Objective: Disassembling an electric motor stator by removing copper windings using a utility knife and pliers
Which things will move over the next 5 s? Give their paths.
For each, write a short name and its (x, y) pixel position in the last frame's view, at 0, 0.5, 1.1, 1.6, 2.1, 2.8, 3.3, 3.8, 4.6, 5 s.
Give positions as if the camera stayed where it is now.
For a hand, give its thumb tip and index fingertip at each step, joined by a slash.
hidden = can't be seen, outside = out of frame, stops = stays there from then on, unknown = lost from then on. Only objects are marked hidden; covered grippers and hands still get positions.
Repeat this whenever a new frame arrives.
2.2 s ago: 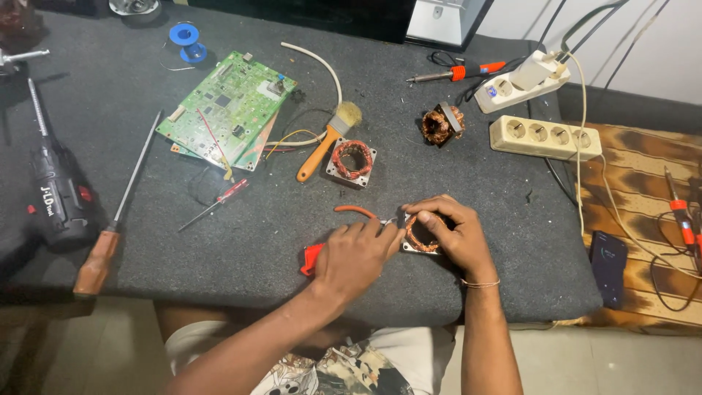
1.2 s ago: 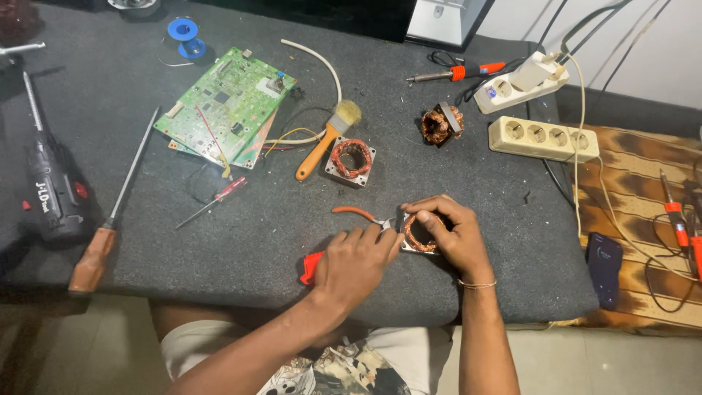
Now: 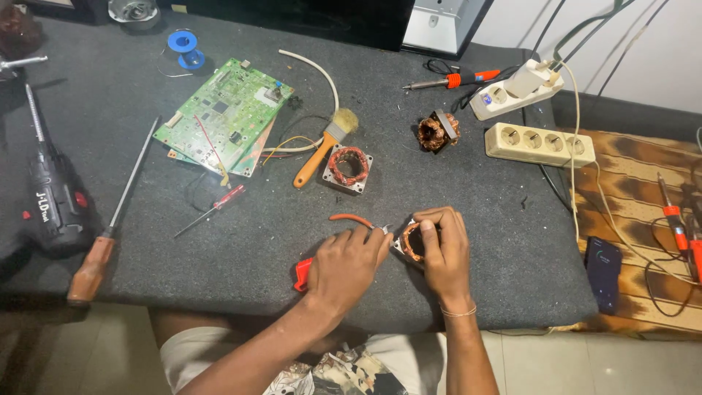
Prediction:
red utility knife: (304, 273) (304, 277) (305, 279) (307, 283) (309, 281) (304, 276) (298, 258) (300, 255) (299, 261) (300, 261)
right hand: (429, 219)/(418, 223) (435, 227)/(424, 230) (438, 229)/(428, 233) (437, 231)/(428, 231) (434, 230)/(427, 233) (433, 230)/(424, 231) (418, 227)/(408, 226) stops

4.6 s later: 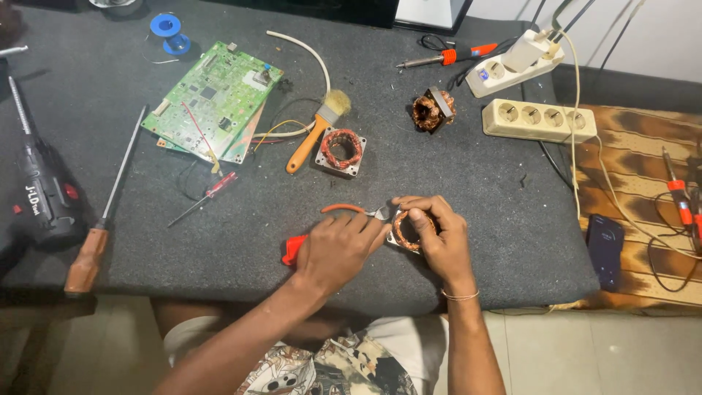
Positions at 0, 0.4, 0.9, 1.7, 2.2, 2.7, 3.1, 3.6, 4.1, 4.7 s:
red utility knife: (294, 249) (295, 249) (295, 252) (297, 256) (297, 263) (294, 260) (297, 262) (299, 262) (295, 257) (293, 259)

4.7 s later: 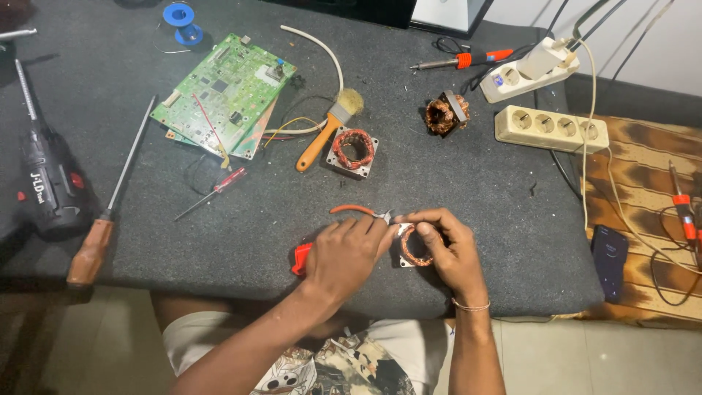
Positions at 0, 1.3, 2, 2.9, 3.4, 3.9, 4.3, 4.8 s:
red utility knife: (302, 258) (304, 251) (298, 248) (303, 250) (284, 254) (277, 254) (295, 249) (295, 252)
left hand: (398, 231)/(376, 237) (401, 224)/(378, 233) (393, 220)/(371, 229) (398, 224)/(378, 232) (376, 217)/(358, 228) (367, 217)/(347, 229) (388, 228)/(366, 240) (386, 232)/(369, 244)
right hand: (419, 223)/(407, 216) (417, 224)/(409, 220) (418, 224)/(408, 221) (417, 224)/(409, 222) (421, 220)/(411, 216) (403, 265)/(427, 224) (404, 277)/(408, 227) (381, 265)/(407, 225)

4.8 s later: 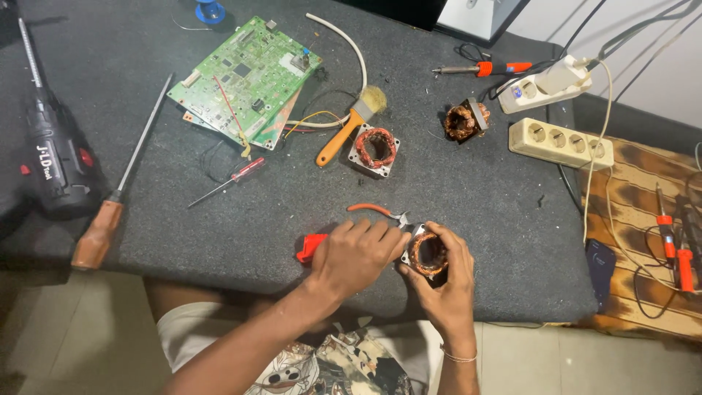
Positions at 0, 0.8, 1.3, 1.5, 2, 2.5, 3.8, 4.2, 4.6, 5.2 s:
square motor stator with copper windings: (427, 252) (429, 252) (428, 251) (428, 250) (429, 250) (428, 244) (430, 245) (431, 245) (438, 244) (443, 243)
red utility knife: (311, 247) (310, 249) (309, 251) (307, 253) (276, 233) (316, 218) stops
orange-handled cutting pliers: (384, 211) (384, 211) (384, 211) (384, 211) (384, 211) (399, 220) (380, 266) (394, 300) (439, 304) (442, 295)
left hand: (408, 234)/(389, 244) (408, 236)/(387, 248) (407, 237)/(383, 248) (404, 237)/(383, 249) (368, 194)/(350, 214) (400, 249)/(399, 220) (385, 280)/(359, 274) (403, 301)/(388, 312) (426, 289)/(439, 305) (433, 279)/(444, 304)
right hand: (400, 266)/(430, 228) (401, 265)/(429, 227) (401, 266)/(429, 226) (402, 265)/(431, 224) (403, 264)/(417, 240) (418, 260)/(421, 255) (430, 261)/(430, 258) (434, 260)/(433, 259) (451, 259)/(447, 258) (461, 264)/(453, 265)

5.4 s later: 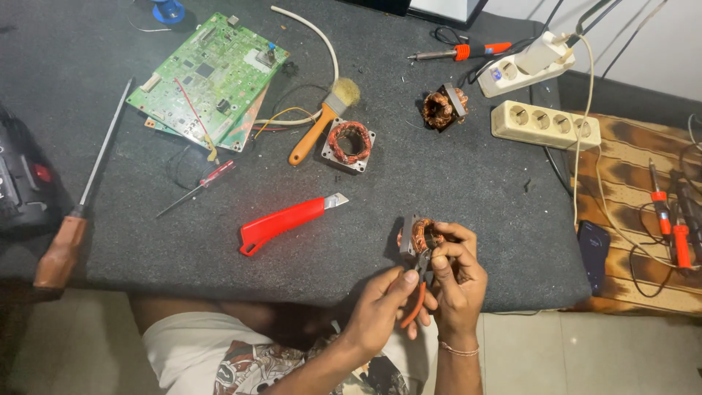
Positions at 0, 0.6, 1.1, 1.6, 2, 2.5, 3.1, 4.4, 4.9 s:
square motor stator with copper windings: (420, 236) (411, 248) (411, 248) (411, 245) (408, 255) (403, 257) (403, 256) (383, 249) (384, 250)
orange-handled cutting pliers: (418, 290) (400, 296) (353, 277) (350, 269) (353, 268) (355, 274) (381, 292) (343, 295) (345, 296)
left hand: (415, 272)/(423, 296) (400, 282)/(407, 306) (362, 276)/(363, 303) (362, 276)/(364, 303) (362, 277)/(361, 303) (368, 282)/(365, 307) (379, 284)/(387, 314) (351, 290)/(356, 318) (353, 287)/(357, 313)
right hand: (439, 256)/(432, 257) (464, 248)/(457, 248) (425, 219)/(434, 194) (393, 265)/(425, 227) (402, 281)/(416, 236) (400, 285)/(410, 242) (406, 279)/(408, 244) (377, 263)/(378, 253) (387, 255)/(385, 258)

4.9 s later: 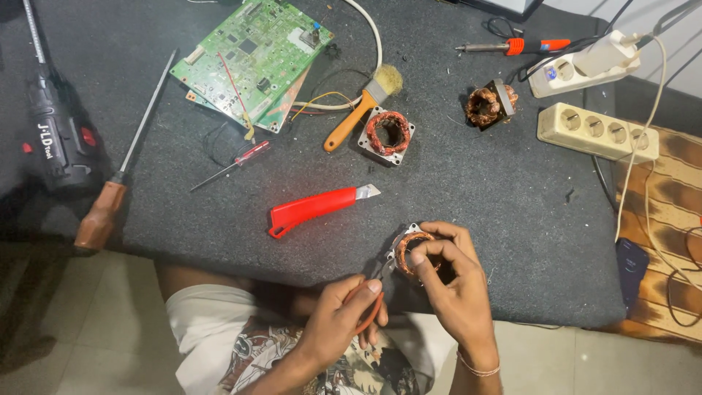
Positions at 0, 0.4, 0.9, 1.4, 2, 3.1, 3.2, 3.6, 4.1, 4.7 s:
square motor stator with copper windings: (415, 249) (415, 250) (430, 247) (421, 249) (400, 264) (401, 270) (400, 269) (402, 269) (396, 276) (401, 280)
orange-handled cutting pliers: (376, 294) (390, 301) (406, 294) (389, 300) (372, 322) (379, 294) (379, 291) (381, 288) (374, 298) (373, 297)
left hand: (378, 283)/(379, 309) (388, 289)/(396, 315) (401, 281)/(414, 297) (388, 286)/(394, 312) (375, 301)/(380, 326) (379, 294)/(370, 322) (378, 291)/(372, 320) (376, 290)/(370, 322) (373, 300)/(372, 324) (374, 298)/(368, 325)
right hand: (416, 254)/(413, 257) (417, 253)/(412, 255) (432, 255)/(431, 255) (421, 258)/(419, 258) (394, 284)/(395, 281) (394, 288)/(395, 286) (393, 287)/(395, 287) (396, 288)/(398, 286) (387, 294)/(387, 293) (401, 309)/(402, 303)

